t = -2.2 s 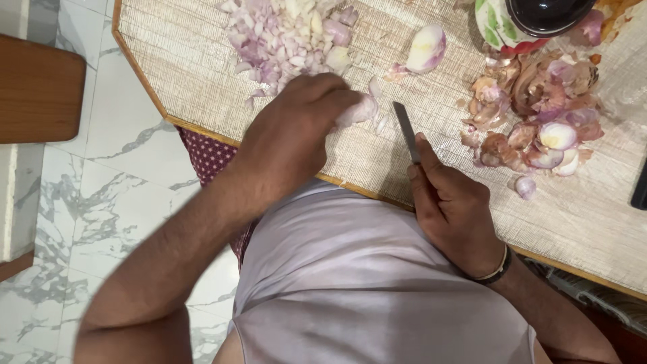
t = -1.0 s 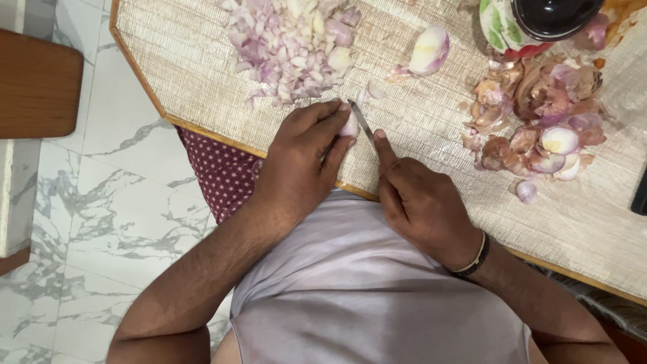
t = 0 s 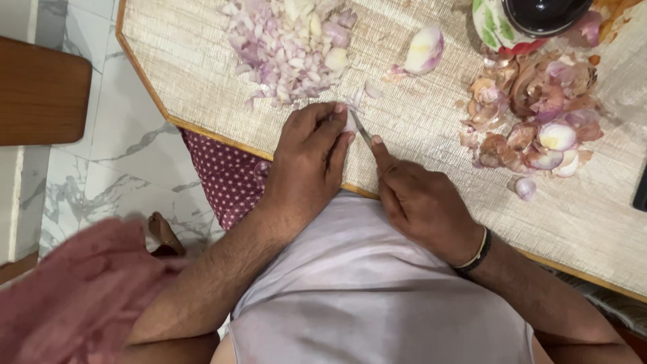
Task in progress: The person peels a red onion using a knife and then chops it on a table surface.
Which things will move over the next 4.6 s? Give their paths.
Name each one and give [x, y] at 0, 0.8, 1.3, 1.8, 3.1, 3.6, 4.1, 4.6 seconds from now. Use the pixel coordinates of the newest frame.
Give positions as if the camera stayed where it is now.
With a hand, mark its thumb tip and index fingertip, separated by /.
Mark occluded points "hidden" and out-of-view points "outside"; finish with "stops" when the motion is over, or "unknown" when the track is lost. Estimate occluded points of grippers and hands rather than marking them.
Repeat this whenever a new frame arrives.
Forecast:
small knife with orange handle: [366, 136] [359, 121] [375, 141] [357, 126] [361, 133] [350, 116] [358, 130] [364, 135]
peeled red onion half: [347, 120] [349, 119] [351, 121] [348, 121] [349, 114] [349, 107] [351, 108] [358, 111]
left hand: [349, 137]/[345, 111] [350, 138]/[346, 117] [348, 139]/[346, 116] [351, 136]/[348, 119] [349, 134]/[344, 125] [343, 134]/[347, 122] [340, 129]/[341, 115] [342, 133]/[339, 123]
right hand: [381, 183]/[374, 140] [373, 170]/[368, 121] [388, 186]/[382, 146] [371, 173]/[364, 130] [377, 178]/[368, 135] [367, 164]/[358, 122] [378, 176]/[370, 132] [378, 179]/[372, 146]

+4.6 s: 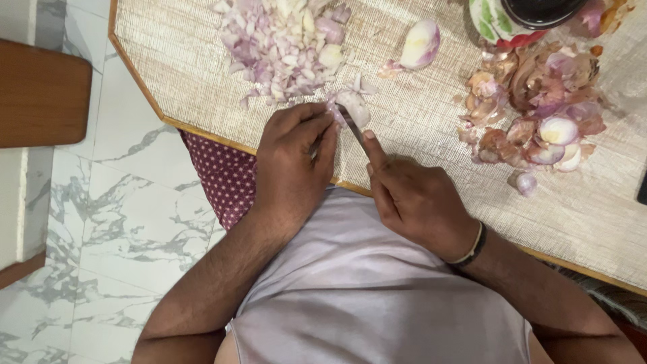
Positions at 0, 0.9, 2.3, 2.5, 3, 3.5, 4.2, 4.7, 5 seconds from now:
small knife with orange handle: [357, 132] [350, 129] [384, 58] [388, 52] [632, 99] [644, 134] [411, 66] [450, 34] outside
peeled red onion half: [348, 109] [349, 104] [342, 92] stops
peeled red onion half: [419, 45] [419, 45] [419, 45] [419, 45] [419, 45] [444, 47] [140, 92] [180, 126] [180, 126]
left hand: [334, 131]/[332, 121] [330, 122]/[330, 111] [268, 69]/[261, 60] [255, 67]/[252, 63] [385, 70]/[442, 45] [419, 55]/[457, 27] [131, 93]/[138, 75] [171, 127]/[176, 110] [176, 129]/[174, 111]
right hand: [372, 176]/[365, 143] [369, 171]/[359, 125] [394, 80]/[392, 69] [396, 79]/[405, 84] [589, 121]/[605, 105] [585, 155]/[569, 165] [367, 132]/[390, 82] [410, 23]/[428, 17] outside

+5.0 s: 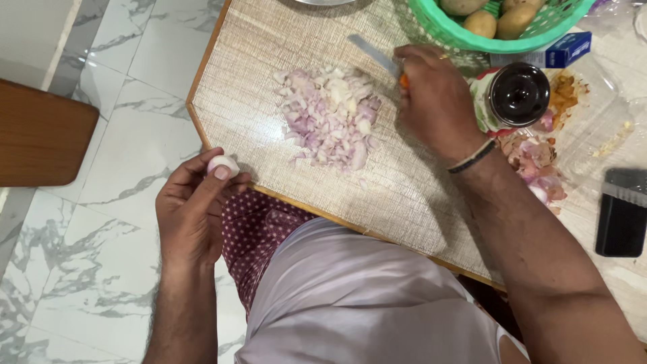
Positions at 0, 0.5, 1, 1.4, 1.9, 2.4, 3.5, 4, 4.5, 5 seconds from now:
small knife with orange handle: [387, 65] [556, 173] [375, 206] [403, 141] [409, 63] [407, 54] [452, 99] [404, 104] [438, 167] [414, 167]
peeled red onion half: [222, 167] [225, 165] [237, 173] [238, 172] [287, 185] [270, 188] [300, 178] [372, 190] [401, 148] [407, 144]
left hand: [222, 169]/[219, 154] [226, 170]/[216, 154] [233, 171]/[227, 157] [238, 172]/[231, 160] [290, 189]/[288, 174] [274, 191]/[268, 175] [303, 192]/[297, 168] [375, 209]/[368, 176] [402, 176]/[389, 134] [387, 157]/[388, 143]
right hand: [411, 82]/[406, 70] [527, 162]/[531, 166] [356, 231]/[380, 209] [359, 140]/[388, 149] [427, 86]/[428, 84] [414, 85]/[424, 80] [432, 96]/[442, 108] [407, 126]/[420, 127] [445, 188]/[437, 178] [418, 199]/[425, 162]

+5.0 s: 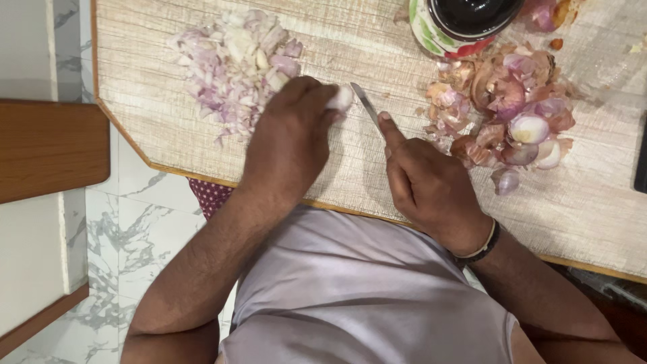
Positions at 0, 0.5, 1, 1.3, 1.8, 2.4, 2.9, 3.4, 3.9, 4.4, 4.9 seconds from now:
small knife with orange handle: [375, 118] [372, 122] [371, 116] [357, 107] [364, 116] [357, 111] [360, 115] [346, 106] [353, 113] [342, 112] [345, 113]
right hand: [391, 158]/[383, 112] [387, 160]/[378, 114] [390, 157]/[375, 111] [376, 159]/[366, 111] [379, 159]/[370, 112] [372, 163]/[364, 119] [370, 160]/[363, 130] [365, 154]/[352, 114] [363, 159]/[358, 140] [355, 155]/[345, 117] [358, 159]/[347, 128]

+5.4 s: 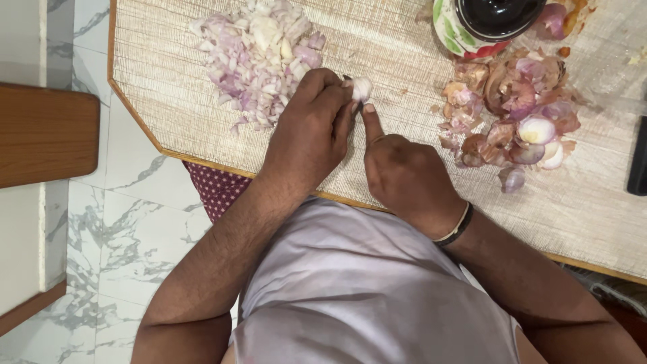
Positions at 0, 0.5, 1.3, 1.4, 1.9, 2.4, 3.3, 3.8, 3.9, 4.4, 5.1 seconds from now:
small knife with orange handle: [360, 104] [369, 116] [367, 114] [363, 114] [354, 107] [359, 114] [349, 108] [358, 113] [358, 113] [348, 112] [360, 119]
left hand: [355, 104]/[351, 94] [353, 109]/[349, 95] [343, 107]/[345, 94] [345, 104]/[342, 98] [342, 104]/[344, 97] [343, 105]/[341, 96] [335, 105]/[339, 95] [337, 104]/[338, 95] [337, 106]/[337, 98] [338, 101]/[339, 98] [334, 109]/[334, 105]
right hand: [374, 151]/[364, 113] [376, 159]/[374, 117] [372, 156]/[371, 117] [370, 154]/[368, 117] [367, 156]/[362, 113] [367, 159]/[363, 121] [371, 159]/[358, 113] [364, 156]/[358, 126] [366, 156]/[362, 148] [359, 158]/[347, 133] [365, 159]/[365, 116]

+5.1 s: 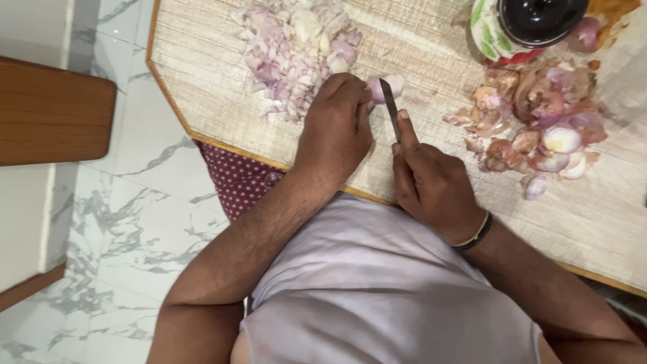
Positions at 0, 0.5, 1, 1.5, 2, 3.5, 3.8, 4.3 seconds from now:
small knife with orange handle: [393, 114] [394, 119] [390, 115] [385, 115] [416, 138] [399, 116] [401, 112] [388, 108]
peeled red onion half: [385, 89] [388, 98] [396, 104] hidden hidden [381, 93] stops
left hand: [367, 104]/[368, 100] [383, 81]/[408, 77] [383, 94]/[389, 94] [382, 95]/[391, 94] [367, 92]/[380, 93] [384, 111]/[386, 85] stops
right hand: [394, 155]/[399, 111] [395, 158]/[401, 116] [396, 162]/[398, 119] [396, 171]/[393, 119] [428, 185]/[425, 139] [404, 157]/[404, 112] [404, 156]/[408, 108] [401, 160]/[395, 110]

